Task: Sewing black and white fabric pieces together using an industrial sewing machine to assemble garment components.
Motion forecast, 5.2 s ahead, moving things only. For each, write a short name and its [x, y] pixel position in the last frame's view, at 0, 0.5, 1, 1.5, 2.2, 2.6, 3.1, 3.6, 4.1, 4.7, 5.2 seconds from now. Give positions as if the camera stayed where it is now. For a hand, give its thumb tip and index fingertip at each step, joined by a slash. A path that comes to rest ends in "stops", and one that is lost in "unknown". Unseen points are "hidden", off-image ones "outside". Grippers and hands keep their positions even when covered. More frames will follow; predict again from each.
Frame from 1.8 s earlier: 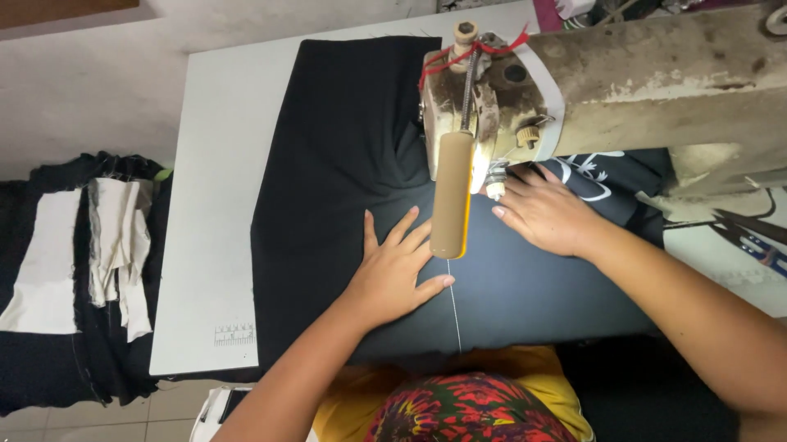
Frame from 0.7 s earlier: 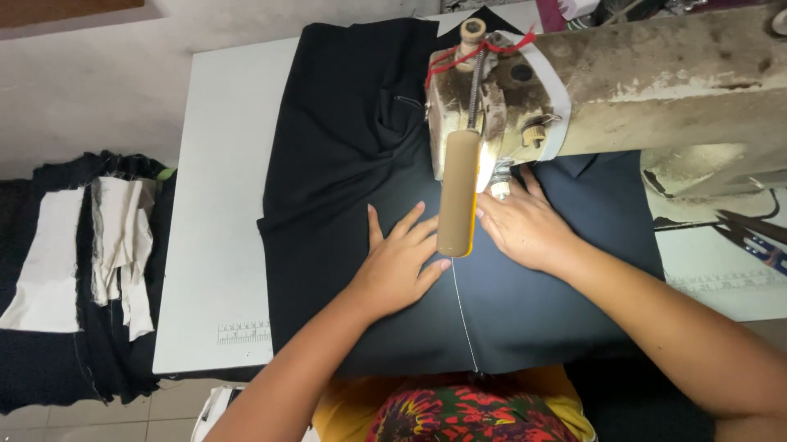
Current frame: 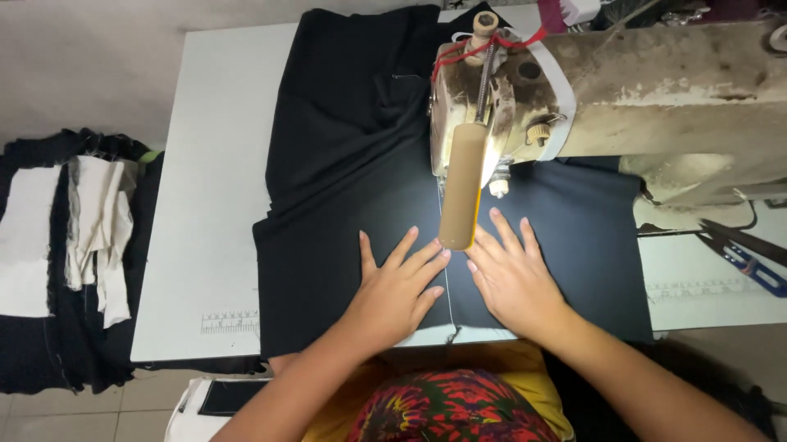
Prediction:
black garment with white print: [412, 190] [401, 173] [397, 145] [387, 108] [393, 116] [352, 175] [341, 199] [336, 218] [321, 235] [293, 241] [327, 239]
blue thread snips: [743, 262] [743, 262] [743, 262] [743, 262] [739, 256] [648, 253] [553, 250] [450, 213] [443, 201] [549, 233] [549, 233]
left hand: [440, 291]/[447, 258] [430, 268]/[444, 249] [426, 231]/[440, 220] [423, 188]/[432, 180] [400, 91]/[401, 68] [325, 157]/[318, 122] [308, 204]/[293, 186] [304, 242]/[300, 252] [283, 271]/[291, 279] [312, 196]/[268, 179] [367, 143]/[357, 113]
right hand: [472, 264]/[456, 237] [473, 243]/[460, 215] [470, 213]/[472, 195] [481, 189]/[491, 166] [732, 260]/[747, 240] unknown

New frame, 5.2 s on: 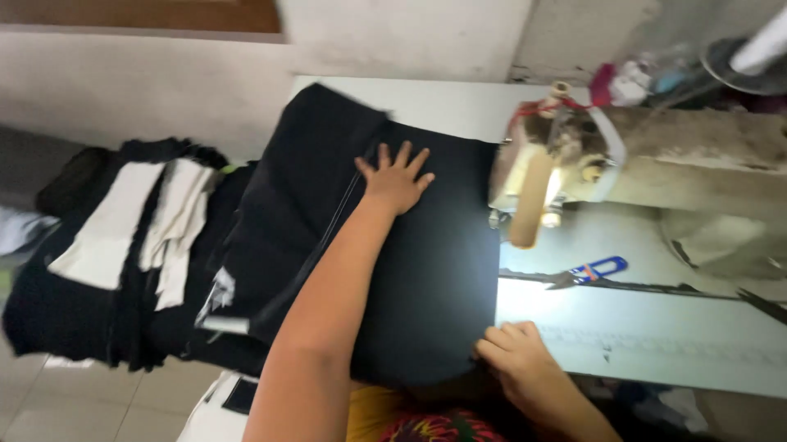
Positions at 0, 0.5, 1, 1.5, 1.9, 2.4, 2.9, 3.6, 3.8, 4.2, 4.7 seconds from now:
black garment with white print: [381, 252] [385, 260] [367, 255] [382, 177] stops
white fabric pocket piece: [219, 415] [219, 415] [219, 415] outside outside [288, 435] outside [383, 292] [369, 295] stops
left hand: [432, 174]/[426, 150] [412, 193]/[403, 166] [327, 218]/[322, 177] [249, 409]/[232, 416] [248, 404]/[241, 416] [284, 441]/outside [311, 431]/[245, 340] [374, 202]/[371, 156] [479, 265]/[452, 252] [459, 226]/[464, 191] [469, 236]/[473, 222]
right hand: [488, 357]/[481, 364] [506, 384]/[500, 397] [498, 345]/[484, 323] [506, 317]/[499, 303] [509, 323]/[503, 311] [353, 434]/[309, 397] [328, 404]/[331, 411] [476, 281]/[473, 234] [458, 277]/[470, 235] [450, 363]/[456, 307] [463, 353]/[454, 317]

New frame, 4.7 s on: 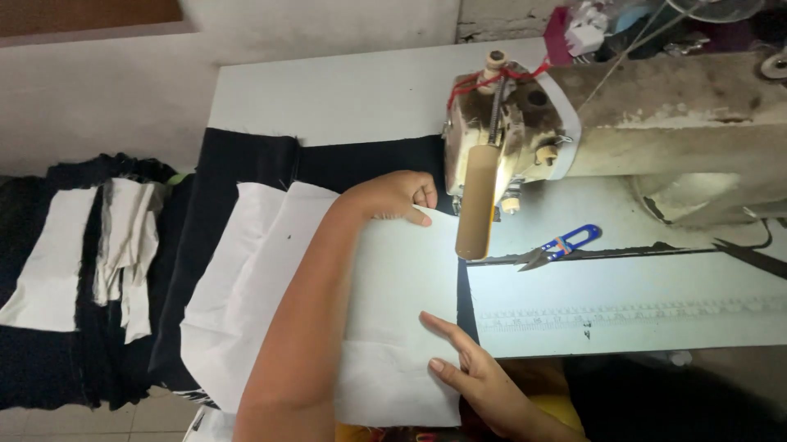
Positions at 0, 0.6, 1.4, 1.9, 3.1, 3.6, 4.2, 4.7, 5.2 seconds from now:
blue thread snips: [561, 247] [561, 247] [561, 247] [561, 247] [462, 229] [456, 229] [453, 226] [453, 224] [517, 225]
left hand: [428, 225]/[432, 208] [412, 217]/[414, 206] [435, 214]/[431, 213] [434, 214]/[429, 213] [439, 250]/[441, 225] [439, 250]/[441, 225] [439, 249]/[441, 225] [440, 251]/[442, 225] [433, 225]/[442, 217]
right hand: [431, 359]/[422, 316] [432, 385]/[413, 344] [441, 383]/[425, 338] [448, 383]/[433, 337] [482, 238]/[477, 245] [481, 237]/[478, 240] [485, 239]/[471, 238] [483, 239]/[477, 239] [443, 285]/[441, 254]

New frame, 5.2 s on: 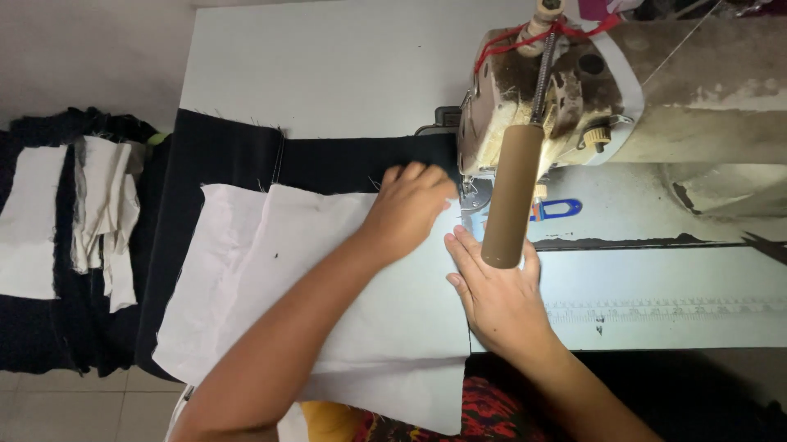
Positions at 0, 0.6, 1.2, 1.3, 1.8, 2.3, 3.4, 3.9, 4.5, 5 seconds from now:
black garment with white print: [301, 163] [305, 162] [303, 158] [308, 154] [311, 144] [321, 103] stops
blue thread snips: [542, 210] [542, 210] [542, 210] [542, 210] [542, 210] [542, 210] [542, 210] [542, 210] [542, 210] [572, 222]
white fabric pocket piece: [320, 297] [326, 302] [324, 299] [331, 295] [340, 279] [343, 279] [332, 264] [334, 267] [341, 255] [341, 253]
left hand: [442, 205]/[452, 197] [448, 196]/[451, 208] [442, 244]/[444, 215] [447, 235]/[449, 208] [451, 218]/[454, 196] [405, 231]/[409, 194] [267, 223]/[235, 211] [292, 248]/[278, 208] [291, 213]/[270, 187] [448, 163]/[453, 161]
right hand: [452, 275]/[450, 239] [455, 274]/[451, 241] [459, 269]/[455, 234] [466, 259]/[462, 227] [475, 244]/[468, 209] [516, 250]/[495, 216] [467, 364]/[453, 354] [471, 354]/[475, 359] [541, 258]/[540, 244] [561, 184]/[551, 174]

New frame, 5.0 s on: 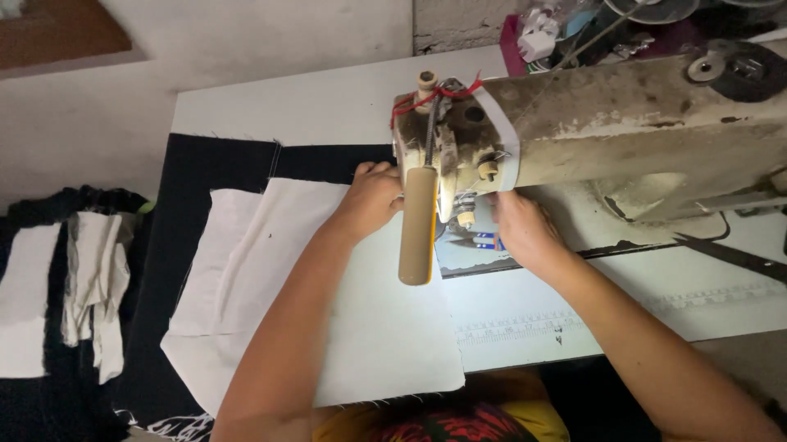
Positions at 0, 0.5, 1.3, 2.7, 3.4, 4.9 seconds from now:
blue thread snips: [484, 241] hidden hidden [432, 257] [432, 268] hidden
left hand: [403, 202]/[408, 199] [405, 197]/[409, 193] [405, 194]/[406, 184] [417, 376]/[431, 362] [426, 361]/[437, 346] [436, 361]/[436, 330]
right hand: [497, 209]/[490, 201] [466, 215]/[481, 225] [448, 225]/[457, 242] [456, 249]/[464, 256] [462, 254]/[468, 264] [485, 274]/[471, 286]

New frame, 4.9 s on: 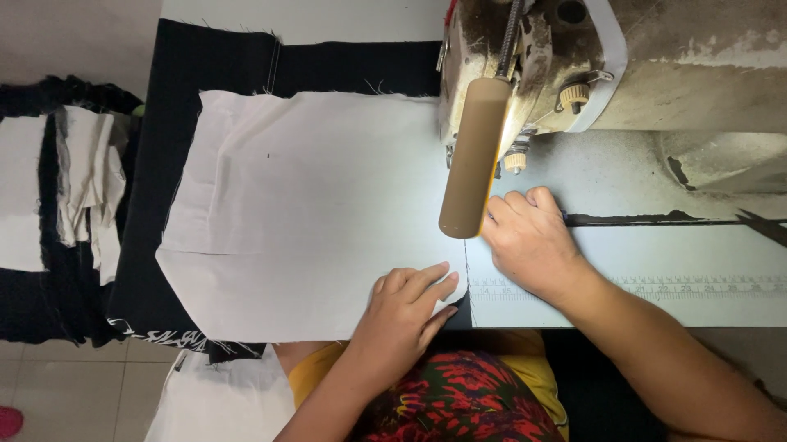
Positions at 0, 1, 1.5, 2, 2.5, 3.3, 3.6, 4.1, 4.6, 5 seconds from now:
black garment with white print: [283, 70] [280, 69] [281, 70] [246, 61] [246, 197] [234, 196] [237, 199] [281, 183] [259, 191] [220, 174]
blue thread snips: hidden [552, 189] [546, 183] [526, 231] [546, 214] [442, 192] [482, 193] [587, 198] [580, 234] [580, 234]
white fabric pocket piece: [314, 217] [305, 219] [303, 210] [295, 181] [298, 169] [293, 224] [290, 223] [363, 164] [335, 171] [274, 218]
left hand: [450, 310]/[455, 279] [399, 255]/[422, 215] [433, 260]/[438, 222] [425, 209]/[433, 180] [436, 181]/[415, 158] [421, 192]/[386, 190] [270, 205]/[224, 178] [368, 92]/[350, 61] [310, 92]/[308, 90] [327, 114]/[343, 135]
right hand: [518, 224]/[500, 236] [502, 217]/[460, 219] [502, 214]/[462, 215] [537, 200]/[519, 191] [552, 215]/[562, 208] [451, 198]/[474, 197] [488, 199]/[511, 209] [584, 193]/[606, 196] [418, 257]/[405, 217] [402, 212]/[405, 164]

